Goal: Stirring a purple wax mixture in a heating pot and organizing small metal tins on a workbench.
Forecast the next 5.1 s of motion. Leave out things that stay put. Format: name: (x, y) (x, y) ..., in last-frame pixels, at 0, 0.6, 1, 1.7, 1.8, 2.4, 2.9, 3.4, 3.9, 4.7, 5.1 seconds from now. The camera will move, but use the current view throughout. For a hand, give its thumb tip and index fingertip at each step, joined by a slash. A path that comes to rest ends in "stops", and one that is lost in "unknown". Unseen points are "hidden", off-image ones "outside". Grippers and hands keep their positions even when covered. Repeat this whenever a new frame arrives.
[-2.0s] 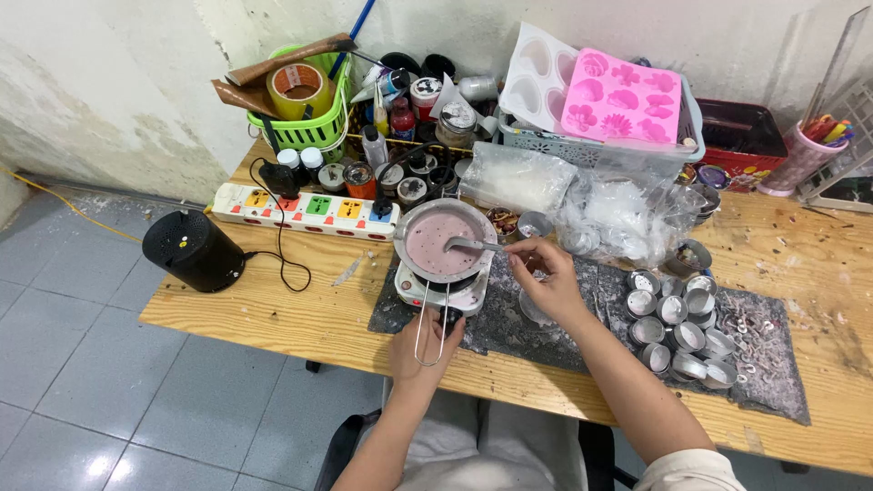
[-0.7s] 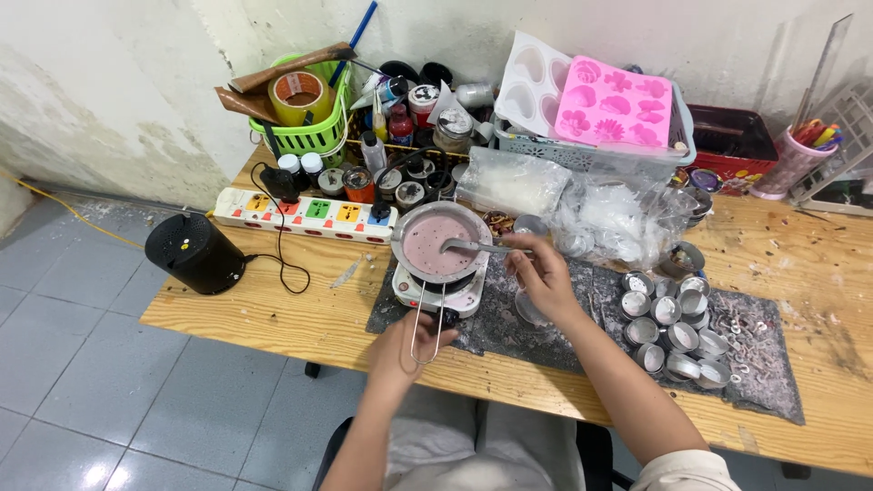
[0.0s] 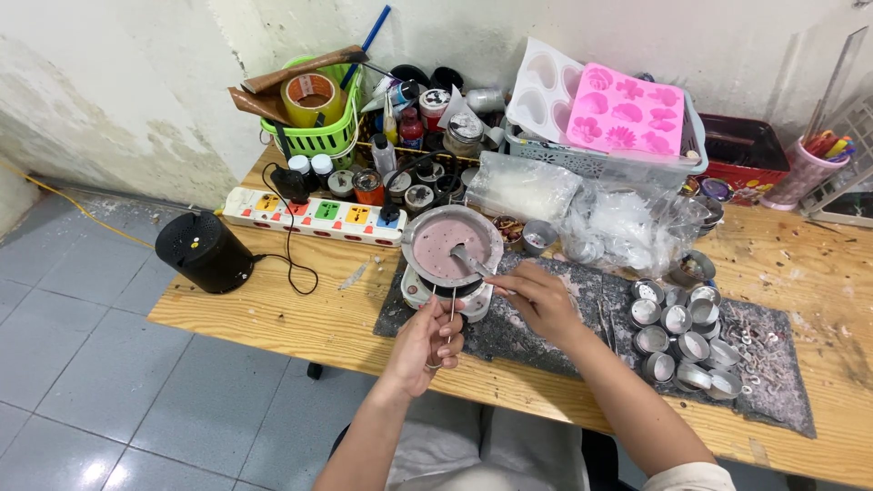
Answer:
metal stirring spoon: (473, 265) (463, 237) (469, 235) (464, 236) (464, 239) (473, 243) (479, 246) (461, 251) (461, 257) stops
left hand: (432, 296)/(461, 310) (435, 299)/(460, 318) (424, 295)/(448, 313) (419, 301)/(407, 279) (417, 299)/(401, 276) (409, 293)/(401, 269) (405, 288)/(395, 260) (406, 286)/(397, 258) (407, 285)/(390, 264) stops
right hand: (497, 292)/(488, 276) (473, 227)/(474, 223) (491, 216)/(495, 216) (473, 237)/(478, 234) (476, 238)/(481, 234) (481, 231)/(484, 235) (495, 248)/(500, 242) (473, 264)/(468, 255) (478, 275)/(474, 262) (482, 283)/(479, 271) (477, 258)/(480, 255)

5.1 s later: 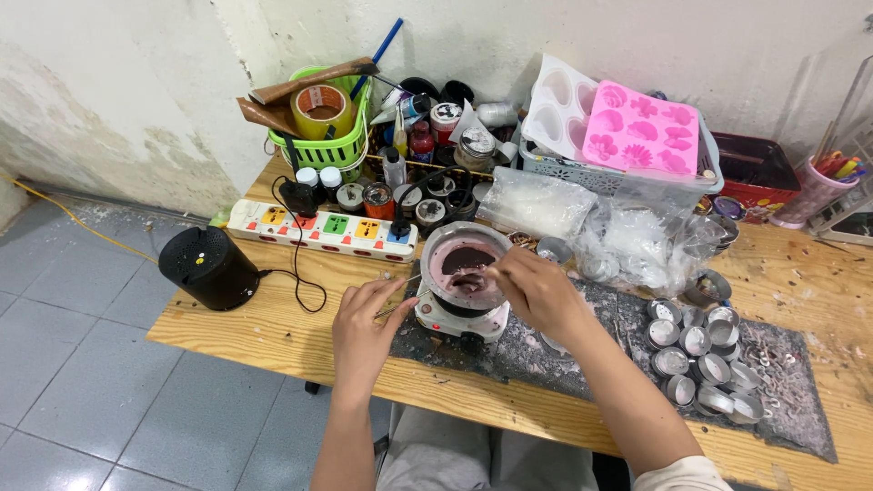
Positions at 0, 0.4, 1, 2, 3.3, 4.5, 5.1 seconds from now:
metal stirring spoon: (480, 276) (496, 262) (474, 272) (482, 258) (494, 264) (481, 269) (475, 261)
right hand: (491, 275)/(493, 271) (508, 248)/(512, 253) (486, 295)/(484, 281) (490, 279)/(487, 265) (511, 272)/(511, 262) (487, 277)/(484, 265) (484, 283)/(479, 270)

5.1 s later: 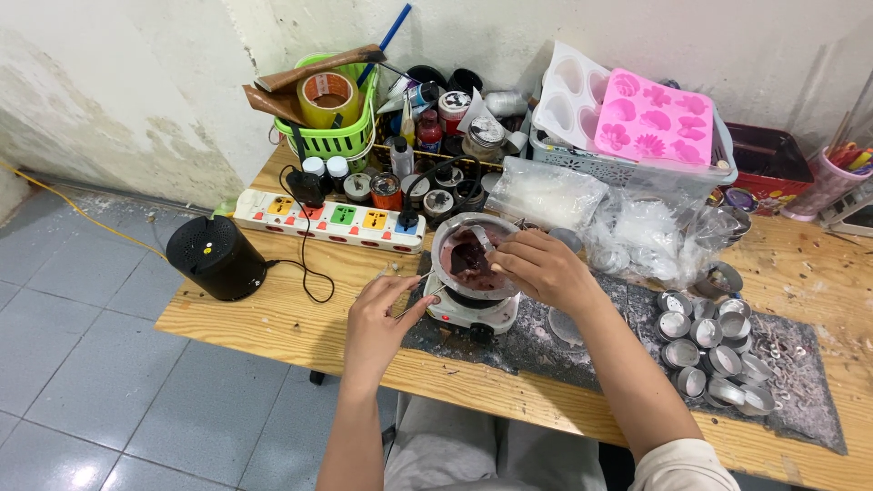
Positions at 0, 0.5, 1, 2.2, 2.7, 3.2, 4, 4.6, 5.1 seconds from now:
metal stirring spoon: (486, 247) (482, 248) (476, 256) (518, 241) (499, 242) (496, 248) (502, 230) (510, 231) (490, 241)
right hand: (494, 269)/(490, 256) (488, 274)/(484, 260) (488, 284)/(482, 269) (541, 255)/(529, 244) (514, 253)/(509, 242) (514, 254)/(509, 242) (518, 232)/(518, 226) (520, 214)/(524, 227) (500, 244)/(497, 231)

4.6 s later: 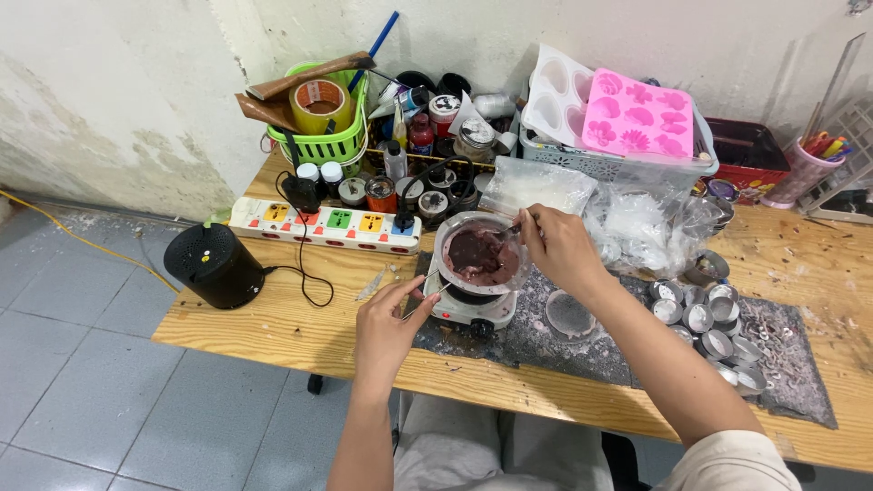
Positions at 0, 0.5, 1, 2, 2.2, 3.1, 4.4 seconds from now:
metal stirring spoon: (510, 230) (491, 241) (503, 241) (506, 235) (504, 232) (497, 230) (504, 238)
right hand: (520, 214)/(524, 226) (501, 244)/(497, 232) (528, 255)/(518, 239) (510, 220)/(522, 223) (508, 212)/(520, 218) (500, 212)/(508, 223) (510, 228)/(522, 235)

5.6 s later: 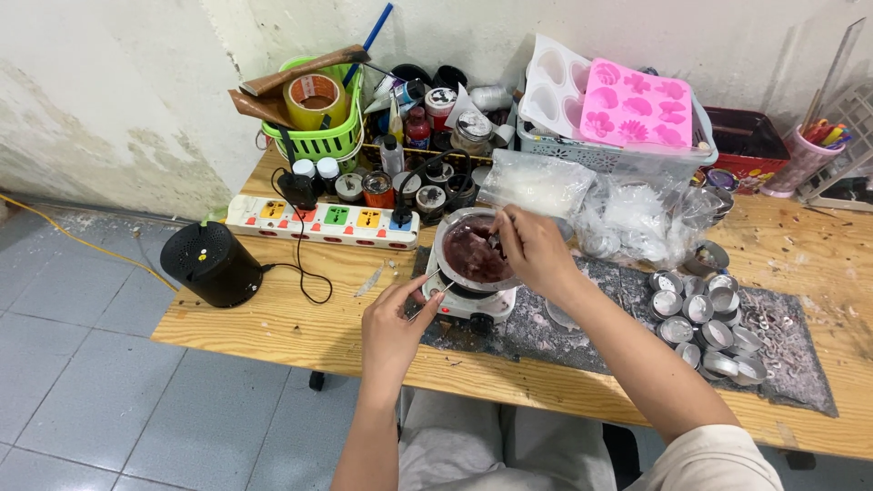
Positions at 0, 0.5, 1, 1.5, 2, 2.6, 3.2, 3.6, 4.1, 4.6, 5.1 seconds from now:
metal stirring spoon: (495, 237) (489, 239) (489, 256) (488, 261) (512, 256) (522, 250) (514, 246) (520, 248) (509, 239) (502, 235) (496, 228)
right hand: (499, 217)/(499, 230) (512, 256)/(505, 247) (527, 281)/(499, 273) (533, 295)/(501, 278) (545, 292)/(528, 275) (550, 286)/(534, 268) (551, 279)/(541, 264) (547, 280)/(540, 262) (546, 274)/(521, 254) (533, 263)/(508, 247) (528, 236)/(514, 224)

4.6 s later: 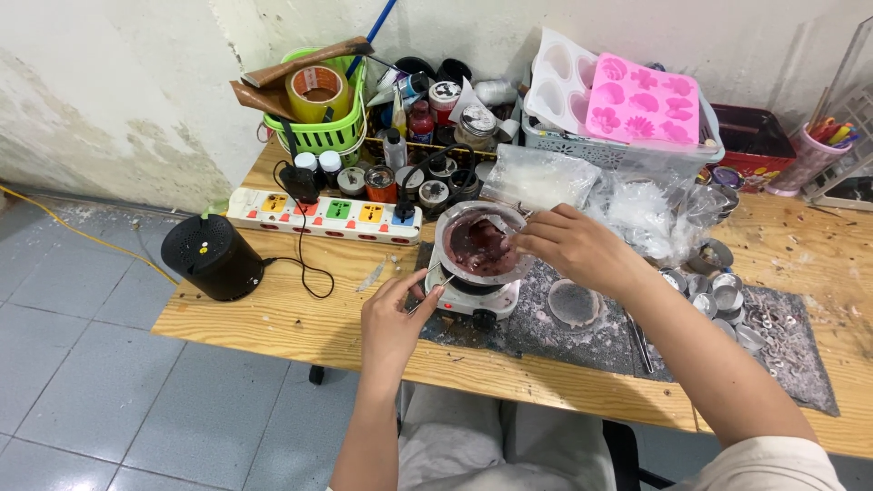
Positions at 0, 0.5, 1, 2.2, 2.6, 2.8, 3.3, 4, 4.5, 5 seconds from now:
metal stirring spoon: (505, 229) (499, 222) (498, 214) (492, 221) (476, 221) (469, 222) (455, 227) (466, 246) (494, 246) (494, 238)
right hand: (535, 257)/(510, 240) (531, 230)/(517, 218) (522, 210)/(516, 206) (498, 196)/(513, 208) (475, 198)/(489, 202) (470, 208)/(476, 201) (469, 235)/(463, 224) (504, 268)/(477, 258) (538, 266)/(509, 256) (509, 246)/(501, 236)

